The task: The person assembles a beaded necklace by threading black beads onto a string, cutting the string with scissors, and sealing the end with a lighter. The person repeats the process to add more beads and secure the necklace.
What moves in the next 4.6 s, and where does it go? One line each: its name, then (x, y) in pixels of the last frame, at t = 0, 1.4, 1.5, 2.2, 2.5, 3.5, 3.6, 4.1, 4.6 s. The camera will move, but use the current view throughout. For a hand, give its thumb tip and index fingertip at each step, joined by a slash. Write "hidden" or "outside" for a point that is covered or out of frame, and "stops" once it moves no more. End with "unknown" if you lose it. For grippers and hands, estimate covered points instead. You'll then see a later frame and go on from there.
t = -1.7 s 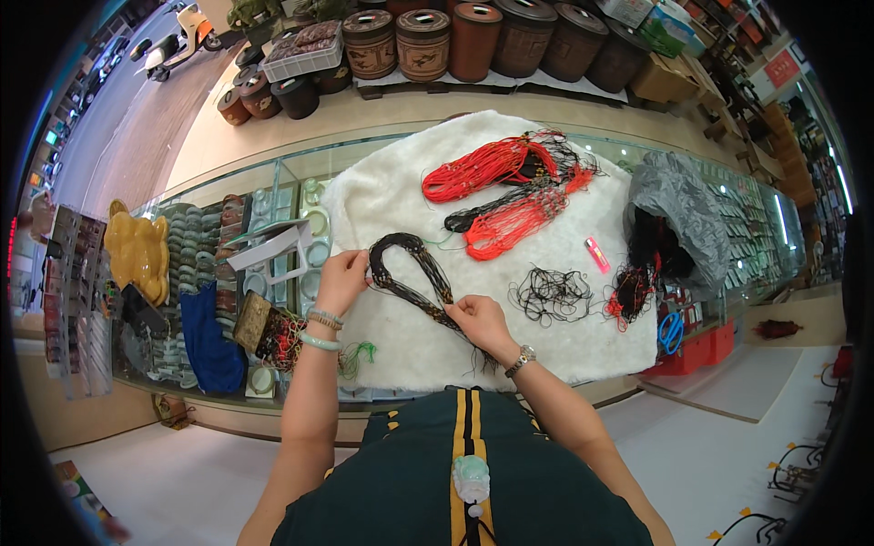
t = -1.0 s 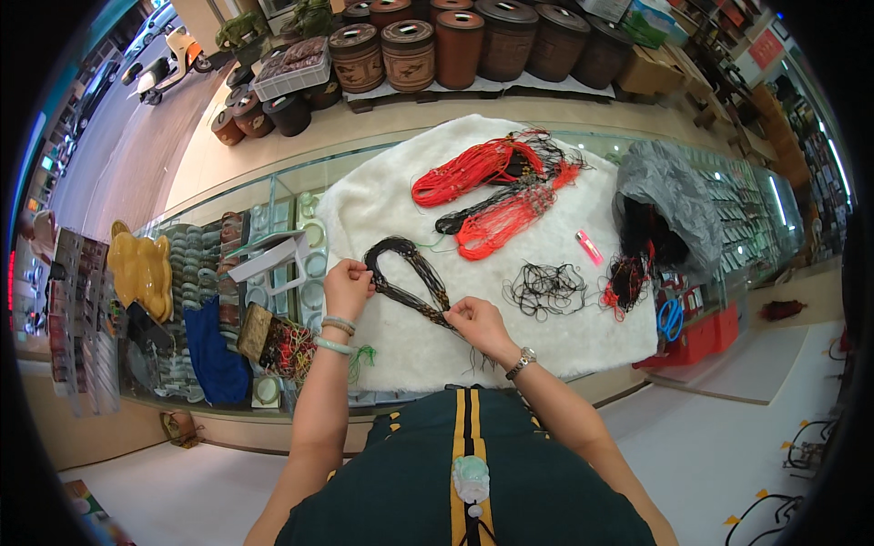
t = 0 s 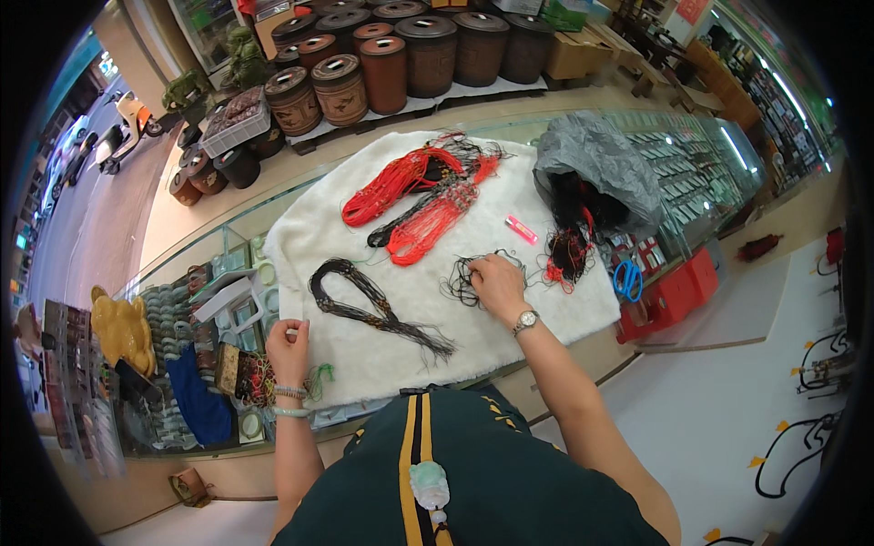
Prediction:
thin black necklace cord: (478, 274) (524, 205) (516, 210) (421, 294) (405, 311) (397, 335) (393, 332) (343, 320) (373, 338)
left hand: (304, 323)/(299, 329) (329, 363)/(330, 362) (340, 359)/(341, 358) (416, 303)/(416, 292) (397, 324)/(401, 319) (384, 333)/(379, 305) (370, 332)/(357, 304) (310, 318)/(275, 292) (350, 344)/(318, 272)
right hand: (477, 273)/(475, 270) (552, 178)/(540, 193) (539, 189)/(526, 203) (430, 277)/(436, 283) (401, 290)/(404, 286) (409, 342)/(405, 341) (414, 338)/(409, 340) (421, 319)/(411, 327) (424, 343)/(424, 349)

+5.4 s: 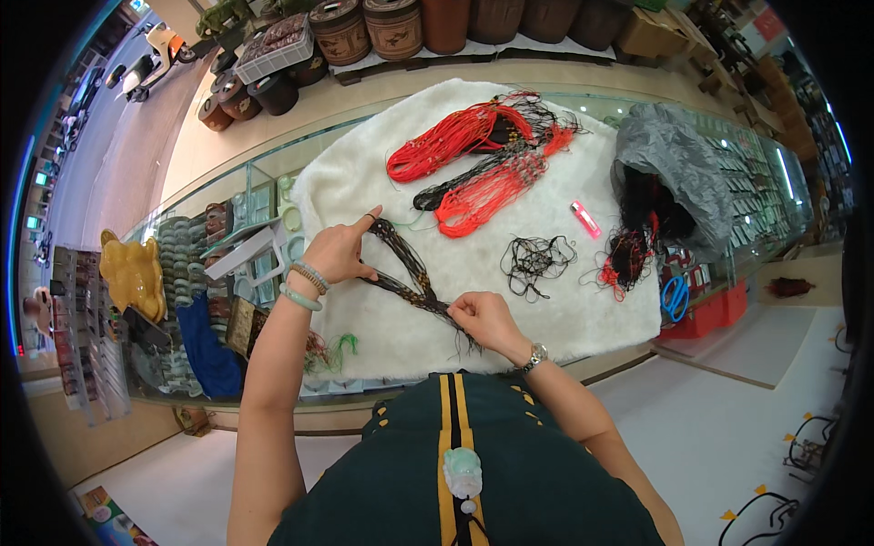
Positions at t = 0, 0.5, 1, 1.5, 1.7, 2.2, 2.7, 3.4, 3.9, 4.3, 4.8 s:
thin black necklace cord: (408, 284) (405, 292) (462, 360) (480, 370) (479, 381) (469, 381) (469, 380) (480, 377) (466, 379) (463, 381) (481, 384)
left hand: (370, 277)/(381, 207) (368, 288)/(382, 214) (411, 384)/(407, 365) (464, 392)/(473, 375) (464, 394)/(473, 378) (454, 379)/(474, 366) (450, 386)/(463, 373) (467, 384)/(473, 371) (461, 385)/(474, 374) (454, 388)/(462, 378) (470, 388)/(475, 381)
right hand: (452, 311)/(456, 314) (446, 322)/(446, 320) (468, 363)/(459, 351) (494, 377)/(483, 362) (493, 382)/(482, 371) (474, 398)/(466, 393) (488, 389)/(476, 374) (488, 379)/(486, 374) (477, 381)/(467, 373) (473, 387)/(472, 381) (492, 392)/(492, 381)

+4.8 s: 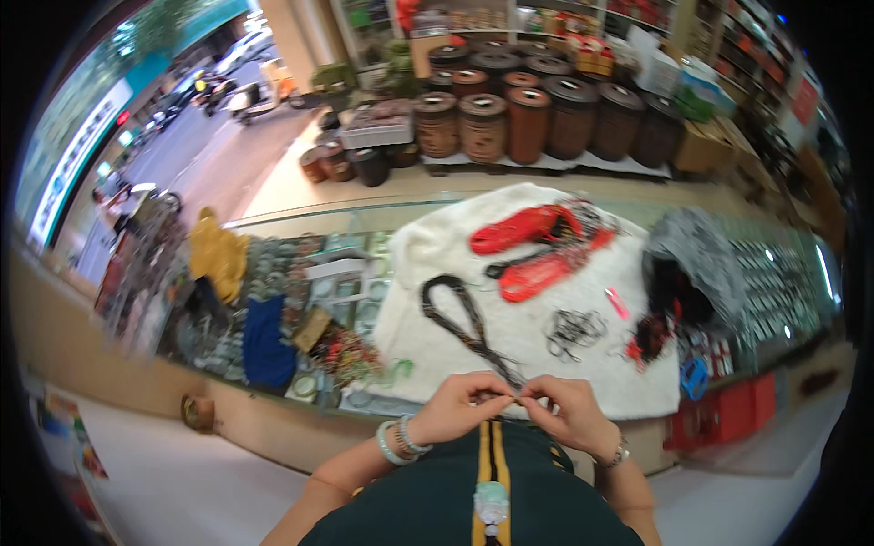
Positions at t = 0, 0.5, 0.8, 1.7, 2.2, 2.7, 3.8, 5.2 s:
blue-handled scissors: (694, 375) (695, 368) (700, 376) (540, 415) (540, 417) (538, 417) (700, 358) (697, 362)
pink lighter: (617, 303) (617, 303) (617, 303) (617, 303) (617, 303) (617, 303) (617, 303) (522, 388)
thin black necklace cord: (516, 397) (520, 389) (513, 379) (484, 371) (484, 382) (483, 384) (490, 379) (486, 368)
left hand: (506, 400)/(511, 398) (508, 387)/(509, 390) (503, 374)/(507, 376) (475, 364)/(481, 366) (482, 381)/(487, 381) (479, 382)/(483, 383) (474, 378)/(478, 379) (484, 386)/(489, 381)
right hand: (524, 403)/(525, 394) (691, 369)/(696, 375) (698, 375)/(701, 389) (518, 455)/(542, 424) (518, 457)/(538, 422) (518, 454)/(538, 427) (705, 354)/(709, 360) (501, 394)/(507, 386)

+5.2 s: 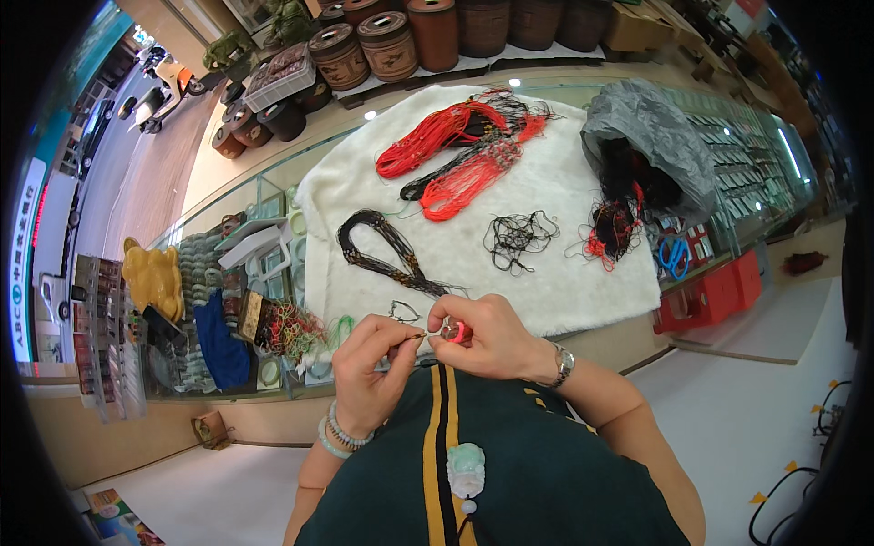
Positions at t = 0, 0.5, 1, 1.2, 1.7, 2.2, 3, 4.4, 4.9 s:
pink lighter: (456, 332) (447, 334) (446, 334) (446, 334) (449, 319) (533, 194) (557, 202) stops
thin black necklace cord: (408, 318) (408, 319) (407, 319) (406, 319) (407, 323) (412, 334) (415, 322) (365, 323) (384, 313)
left hand: (412, 339)/(415, 332) (414, 341)/(417, 332) (413, 342)/(419, 332) (413, 341)/(418, 333) (409, 342)/(412, 335) (401, 334)/(411, 327) (409, 326)/(412, 329) (253, 316)/(295, 294) (415, 335)/(399, 293)
right hand: (436, 342)/(443, 329) (435, 345)/(439, 329) (434, 348)/(439, 331) (434, 347)/(439, 331) (422, 333)/(437, 339) (525, 198)/(533, 193) (422, 326)/(416, 319) (434, 314)/(419, 322) (426, 310)/(412, 313)

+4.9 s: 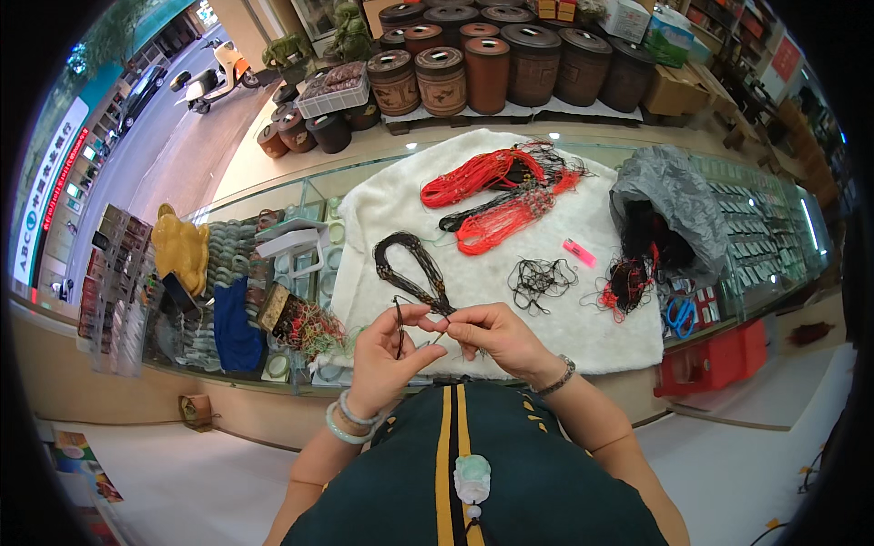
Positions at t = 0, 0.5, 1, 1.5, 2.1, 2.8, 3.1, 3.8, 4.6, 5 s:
thin black necklace cord: (412, 324) (431, 334) (410, 325) (425, 319) (421, 309) (417, 284) (418, 286) hidden hidden hidden
thin black necklace cord: hidden hidden hidden hidden hidden hidden hidden hidden (535, 274) (566, 239)
left hand: (438, 348)/(430, 308) (439, 351)/(434, 346) (327, 288)/(348, 292) (373, 276)/(385, 288) (377, 263)/(390, 272) (398, 240)/(408, 234) (398, 244)/(404, 244) (425, 276)/(407, 239) (415, 282)/(411, 251) (423, 283)/(422, 256)
right hand: (451, 328)/(437, 329) (457, 332)/(444, 339) (473, 334)/(467, 341) (485, 332)/(478, 337) (489, 327)/(482, 330) (452, 305)/(455, 313) (449, 305)/(456, 314) (444, 307)/(452, 315) (546, 265)/(549, 264) (610, 197)/(604, 207)

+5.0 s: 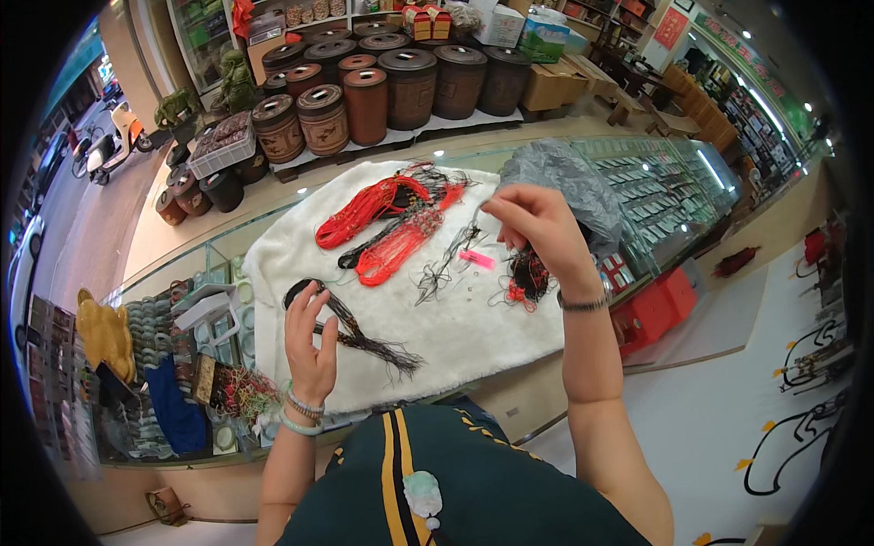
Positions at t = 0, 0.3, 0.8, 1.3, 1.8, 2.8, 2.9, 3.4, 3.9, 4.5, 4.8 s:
thin black necklace cord: (456, 248) (480, 227) (460, 241) (476, 248) (463, 255) (468, 272) (468, 273) (467, 270) (440, 297) (428, 289) (430, 315)
left hand: (334, 322)/(327, 297) (375, 321)/(372, 295) (454, 281)/(453, 241) (465, 271)/(471, 250) (438, 281)/(444, 286) (455, 291)/(465, 301) (457, 294)/(464, 303) (450, 301)/(447, 310) (431, 289)/(428, 299) (439, 366)/(435, 351) (420, 312)/(421, 299)
right hand: (490, 200)/(486, 211) (502, 166)/(500, 186) (486, 206)/(481, 229) (495, 221)/(489, 242) (502, 213)/(494, 234) (492, 228)/(482, 251) (492, 228)/(482, 251) (494, 222)/(489, 243) (459, 287)/(451, 297) (442, 283)/(427, 286) (442, 304)/(432, 315)

